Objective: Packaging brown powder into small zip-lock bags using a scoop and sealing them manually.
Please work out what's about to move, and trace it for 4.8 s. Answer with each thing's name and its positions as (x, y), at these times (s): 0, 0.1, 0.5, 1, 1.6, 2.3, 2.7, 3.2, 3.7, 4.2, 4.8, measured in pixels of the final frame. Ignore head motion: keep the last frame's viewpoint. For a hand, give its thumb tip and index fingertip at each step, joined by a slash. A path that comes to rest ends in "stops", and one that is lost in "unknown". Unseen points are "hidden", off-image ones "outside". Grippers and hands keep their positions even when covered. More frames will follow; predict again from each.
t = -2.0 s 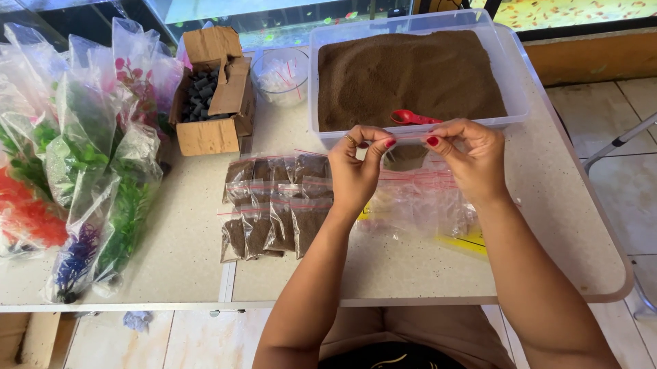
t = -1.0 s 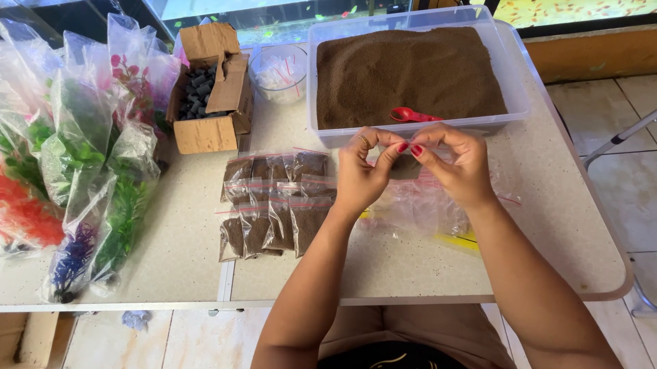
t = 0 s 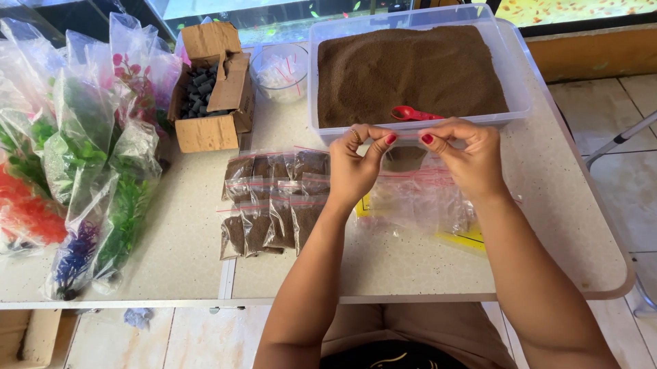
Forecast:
small zip-lock bag of brown powder: (406, 153) (407, 151) (409, 158) (413, 147) (269, 219) (283, 245) (289, 246) (283, 245) stops
small clear zip-lock bag: hidden hidden hidden hidden hidden hidden hidden (401, 178) (416, 166) (413, 177) (401, 138)
empty clear zip-lock bag: hidden hidden hidden hidden hidden hidden hidden (414, 185) (429, 175) (428, 186) (438, 169)
left hand: (394, 136)/(392, 138) (396, 136)/(393, 137) (401, 140)/(402, 134) (423, 162)/(417, 143) (276, 227)/(272, 218) (291, 257)/(255, 228) (293, 240)/(264, 221) (391, 188)/(382, 168) (405, 161)/(405, 160) (402, 167)/(403, 164) (375, 132)/(378, 143)
right hand: (418, 135)/(419, 136) (421, 136)/(425, 138) (431, 136)/(435, 138) (453, 113)/(444, 112) (450, 112)/(452, 123) (440, 132)/(431, 131) (400, 187)/(397, 155) (412, 158)/(407, 162) (426, 150)/(420, 148) (414, 161)/(411, 148) (433, 139)/(434, 152)

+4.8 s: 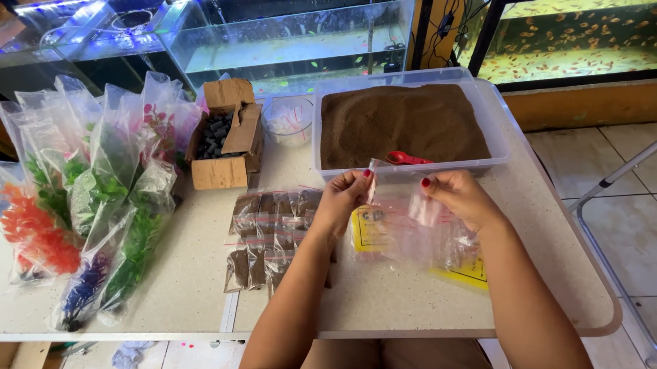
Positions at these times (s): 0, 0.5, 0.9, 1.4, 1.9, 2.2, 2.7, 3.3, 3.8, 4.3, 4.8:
small clear zip-lock bag: (392, 180) (383, 170) (367, 168) (377, 174) (384, 175) (391, 172) (389, 169) (392, 162) (383, 165) (395, 190) (389, 184)
empty clear zip-lock bag: (425, 209) (418, 227) (419, 233) stops
left hand: (369, 175)/(372, 184) (365, 173)/(366, 171) (368, 170)/(366, 171) (403, 196)/(394, 194) (396, 191)/(393, 193) (396, 195)/(391, 195) (382, 189)/(383, 196) (377, 188)/(378, 192) (399, 191)/(398, 191) (407, 210)/(407, 168) (406, 214)/(388, 154)
right hand: (420, 182)/(422, 193) (410, 218)/(414, 218) (430, 177)/(427, 174) (398, 189)/(397, 189) (399, 187)/(398, 189) (404, 191)/(408, 197) (419, 186)/(418, 189) (418, 184)/(414, 191) (391, 209)/(382, 178) (398, 210)/(386, 196) (401, 190)/(396, 193)

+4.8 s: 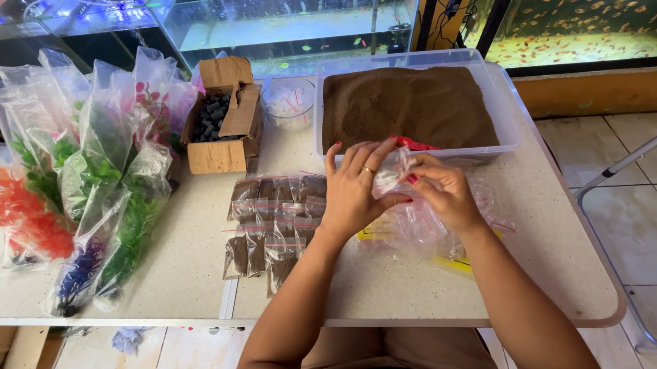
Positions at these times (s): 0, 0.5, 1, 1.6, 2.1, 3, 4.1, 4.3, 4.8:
small clear zip-lock bag: (393, 172) (395, 160) (397, 157) (384, 163) (351, 152) (350, 152) (390, 113) (387, 116) (385, 119)
red plastic scoop: (414, 145) (414, 145) (414, 145) (414, 145) (414, 145) (417, 131) (436, 137) (435, 137) (444, 102)
left hand: (410, 203)/(393, 140) (373, 155)/(369, 144) (395, 169)/(372, 130) (400, 181)/(382, 140) (374, 158)/(338, 128) (373, 158)/(339, 130) (399, 130)/(392, 92) (396, 132)/(389, 98) (395, 131)/(387, 100)
right hand: (406, 178)/(400, 181) (422, 166)/(409, 163) (445, 160)/(403, 156) (443, 166)/(390, 165) (445, 136)/(440, 139) (435, 131)/(431, 124) (446, 131)/(440, 127) (443, 131)/(437, 130) (473, 91)/(463, 95)

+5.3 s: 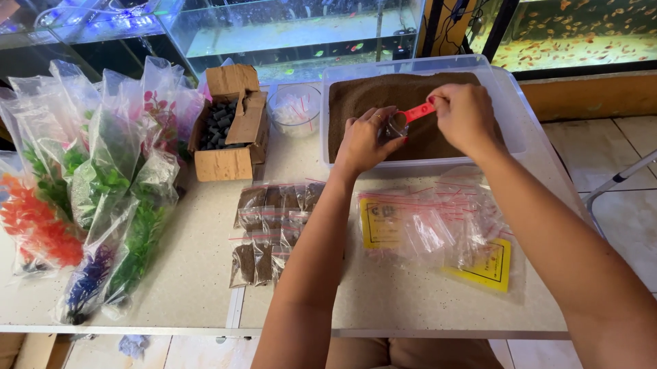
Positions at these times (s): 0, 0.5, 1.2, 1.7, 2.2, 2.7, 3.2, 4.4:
small clear zip-lock bag: (393, 126) (389, 122) (382, 117) (384, 117) (389, 124) (385, 126) (374, 114) (377, 115)
red plastic scoop: (415, 114) (432, 99) (412, 149) (430, 136) (435, 102) (403, 112) (422, 114) (433, 125)
left hand: (405, 141)/(395, 109) (400, 133)/(388, 104) (396, 125)/(379, 98) (398, 127)/(380, 97) (400, 134)/(388, 104) (400, 134)/(386, 103) (389, 120)/(370, 94) (392, 122)/(373, 94)
right hand: (434, 99)/(428, 102) (459, 90)/(455, 90) (421, 142)/(417, 142) (444, 128)/(438, 126) (462, 92)/(454, 93) (416, 98)/(414, 99) (447, 109)/(444, 109) (455, 117)/(451, 111)

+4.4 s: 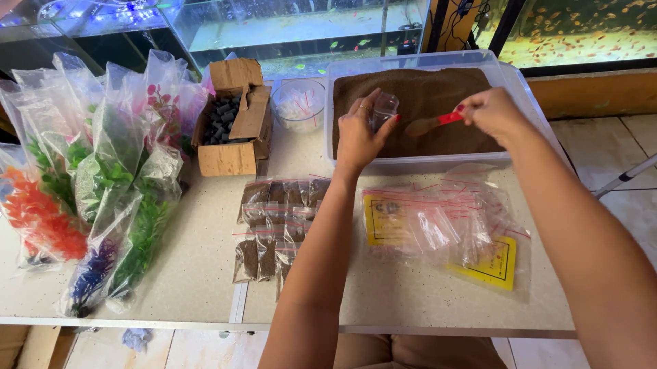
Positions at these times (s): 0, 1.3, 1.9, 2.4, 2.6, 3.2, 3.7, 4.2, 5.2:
small clear zip-lock bag: (383, 110) (385, 110) (371, 105) (372, 105) (377, 107) (384, 118) (380, 116) (377, 108) (418, 101)
red plastic scoop: (439, 121) (414, 90) (399, 143) (417, 138) (430, 123) (412, 98) (394, 102) (427, 136) (415, 147)
left hand: (398, 117)/(379, 89) (398, 119)/(382, 90) (387, 107)/(366, 84) (387, 108)/(366, 85) (392, 113)/(372, 87) (397, 120)/(383, 93) (395, 117)/(378, 89) (391, 112)/(372, 88) (421, 93)/(398, 76)
right hand: (461, 113)/(457, 107) (445, 79)/(439, 79) (412, 137)/(408, 137) (432, 129)/(426, 130) (454, 115)/(448, 112) (436, 86)/(431, 91) (415, 91)/(409, 95) (447, 128)/(444, 126) (405, 125)/(407, 124)

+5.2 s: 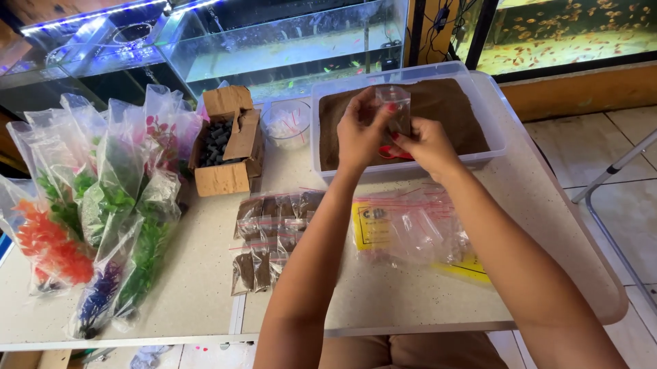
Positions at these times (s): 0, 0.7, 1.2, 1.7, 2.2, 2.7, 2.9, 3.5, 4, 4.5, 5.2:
small clear zip-lock bag: (394, 113) (399, 157) (389, 196) (390, 200) (389, 208) (385, 203) (385, 204) (382, 203) (392, 198) (296, 243) (304, 270)
left hand: (396, 105)/(374, 91) (395, 138)/(391, 141) (378, 183)/(374, 186) (389, 191)/(385, 189) (387, 194)/(386, 195) (379, 189)/(377, 187) (377, 188)/(376, 190) (371, 182)/(377, 191) (408, 212)/(400, 197) (303, 253)/(295, 254) (345, 289)/(313, 251)
right hand: (385, 136)/(387, 134) (408, 140)/(411, 133) (398, 181)/(401, 181) (394, 186)/(395, 184) (390, 191)/(393, 191) (394, 192)/(400, 191) (397, 190)/(404, 191) (397, 184)/(401, 187) (407, 172)/(408, 174) (419, 169)/(420, 170) (411, 182)/(410, 183)

